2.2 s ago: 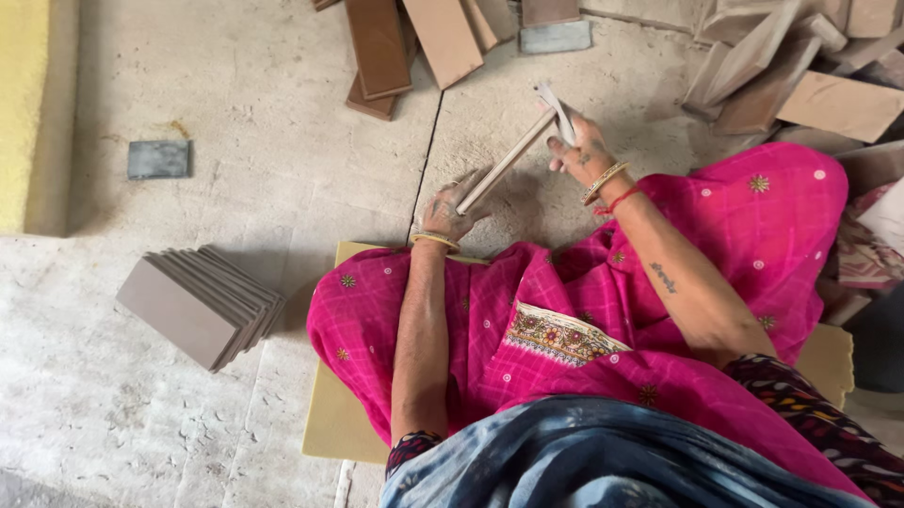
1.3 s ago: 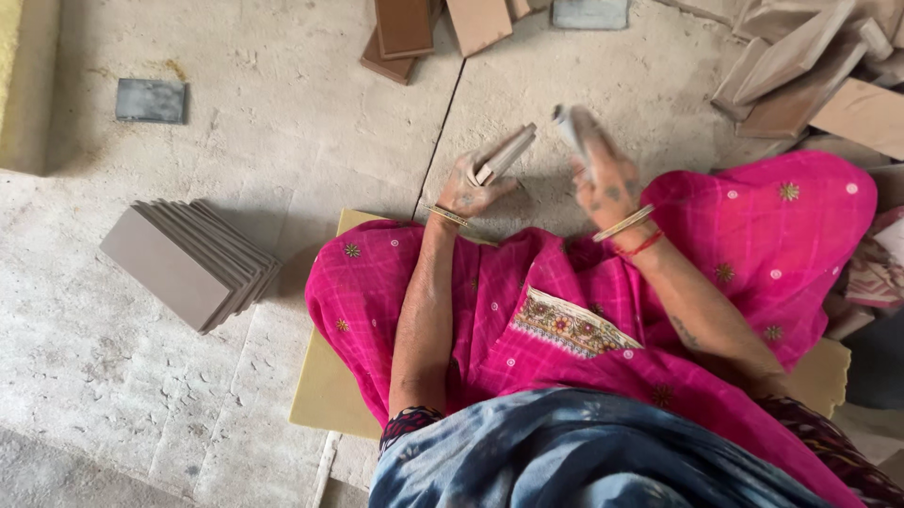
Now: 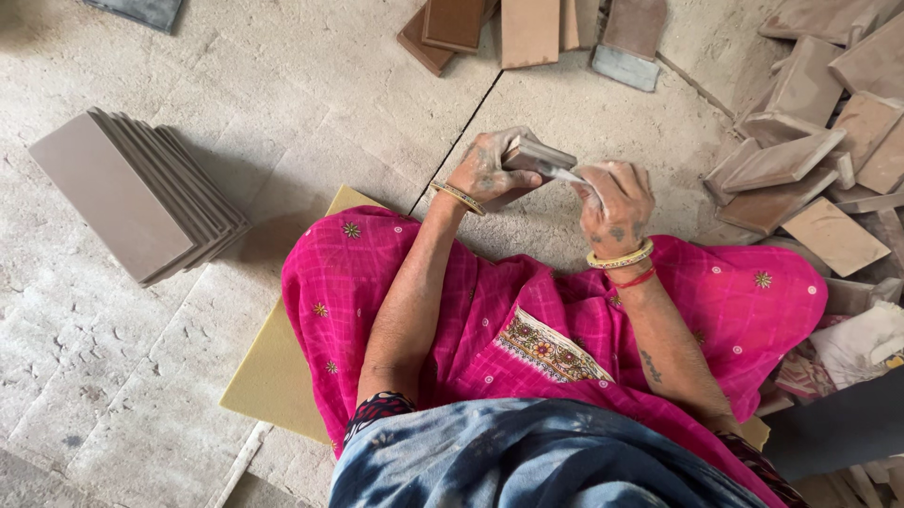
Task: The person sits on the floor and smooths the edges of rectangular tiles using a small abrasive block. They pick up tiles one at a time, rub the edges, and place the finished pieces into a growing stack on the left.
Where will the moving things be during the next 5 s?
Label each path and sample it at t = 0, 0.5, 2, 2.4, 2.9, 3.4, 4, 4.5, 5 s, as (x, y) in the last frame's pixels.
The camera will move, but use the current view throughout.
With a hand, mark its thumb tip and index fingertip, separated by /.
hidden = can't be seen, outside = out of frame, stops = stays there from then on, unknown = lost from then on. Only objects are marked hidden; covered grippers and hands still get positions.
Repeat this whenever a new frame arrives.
grey-brown rectangular tile: (534, 161) (537, 166) (510, 167) (492, 176) (475, 179) (469, 180) (458, 185) (475, 177) (493, 174)
small grey abrasive pad: (568, 176) (571, 170) (579, 187) (529, 175) (485, 167) (471, 163) (428, 166) (528, 175) (537, 189)
left hand: (546, 185)/(536, 158) (545, 188)/(544, 160) (504, 162)/(503, 133) (469, 179)/(471, 135) (462, 189)/(475, 149) (462, 185)/(470, 156) (442, 182)/(453, 162) (451, 173)/(437, 134) (477, 180)/(473, 149)
right hand: (572, 179)/(580, 171) (582, 175)/(586, 168) (571, 196)/(585, 197) (526, 181)/(534, 176) (494, 168)/(500, 169) (484, 172)/(484, 166) (446, 157)/(447, 162) (534, 184)/(538, 180) (547, 190)/(543, 183)

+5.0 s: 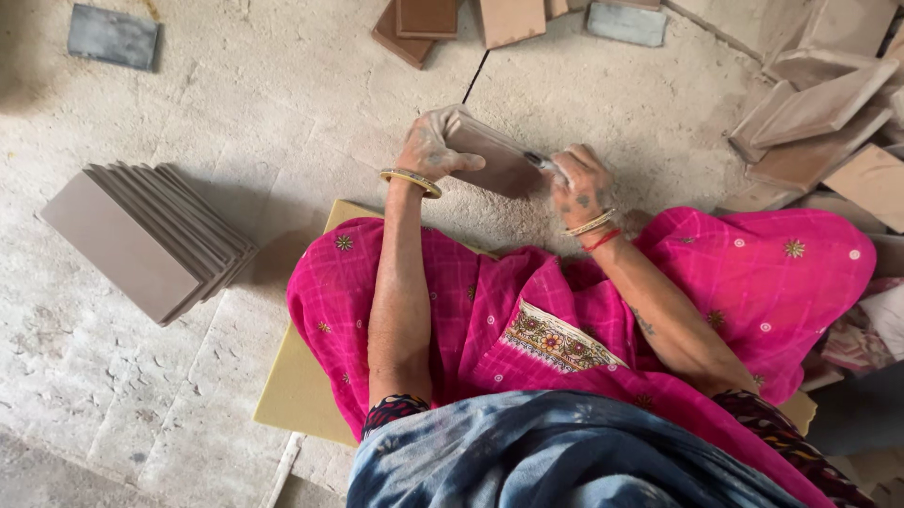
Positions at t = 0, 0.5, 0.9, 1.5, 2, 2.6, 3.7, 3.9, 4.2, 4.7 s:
grey-brown rectangular tile: (494, 158) (502, 156) (482, 163) (477, 173) (488, 166) (491, 164) (466, 165) (487, 162) (466, 166) (460, 168)
small grey abrasive pad: (544, 167) (541, 166) (479, 147) (435, 154) (552, 166) (539, 166) (442, 139) (517, 153) (587, 167) (559, 164)
left hand: (478, 166)/(470, 134) (487, 163)/(476, 134) (477, 159)/(478, 141) (460, 162)/(465, 148) (465, 172)/(462, 144) (471, 169)/(468, 141) (466, 154)/(472, 135) (475, 164)/(475, 137) (445, 165)/(437, 131) (495, 180)/(497, 154)
right hand: (555, 167)/(550, 160) (551, 166)/(547, 158) (503, 146)/(503, 149) (454, 148)/(453, 150) (552, 168)/(556, 165) (561, 167)/(546, 159) (455, 136)/(450, 132) (528, 147)/(522, 151) (575, 171)/(590, 167) (545, 168)/(560, 165)

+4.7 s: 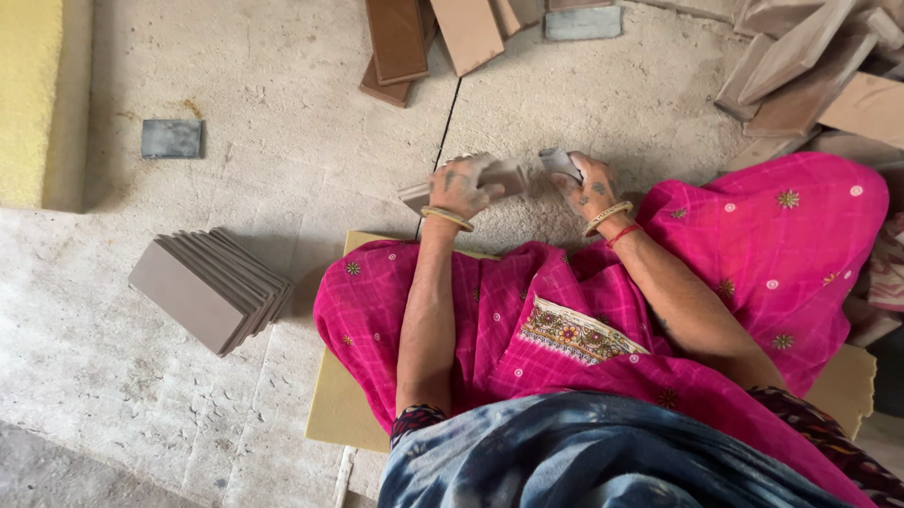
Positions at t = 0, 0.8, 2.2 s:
grey-brown rectangular tile: (466, 185) (518, 157) (521, 171)
small grey abrasive pad: (558, 162) (555, 136) (505, 161)
left hand: (500, 190)/(498, 166) (517, 166)/(502, 139) (535, 168)/(516, 138)
right hand: (544, 168)/(560, 163) (578, 137)/(563, 125) (535, 146)/(528, 148)

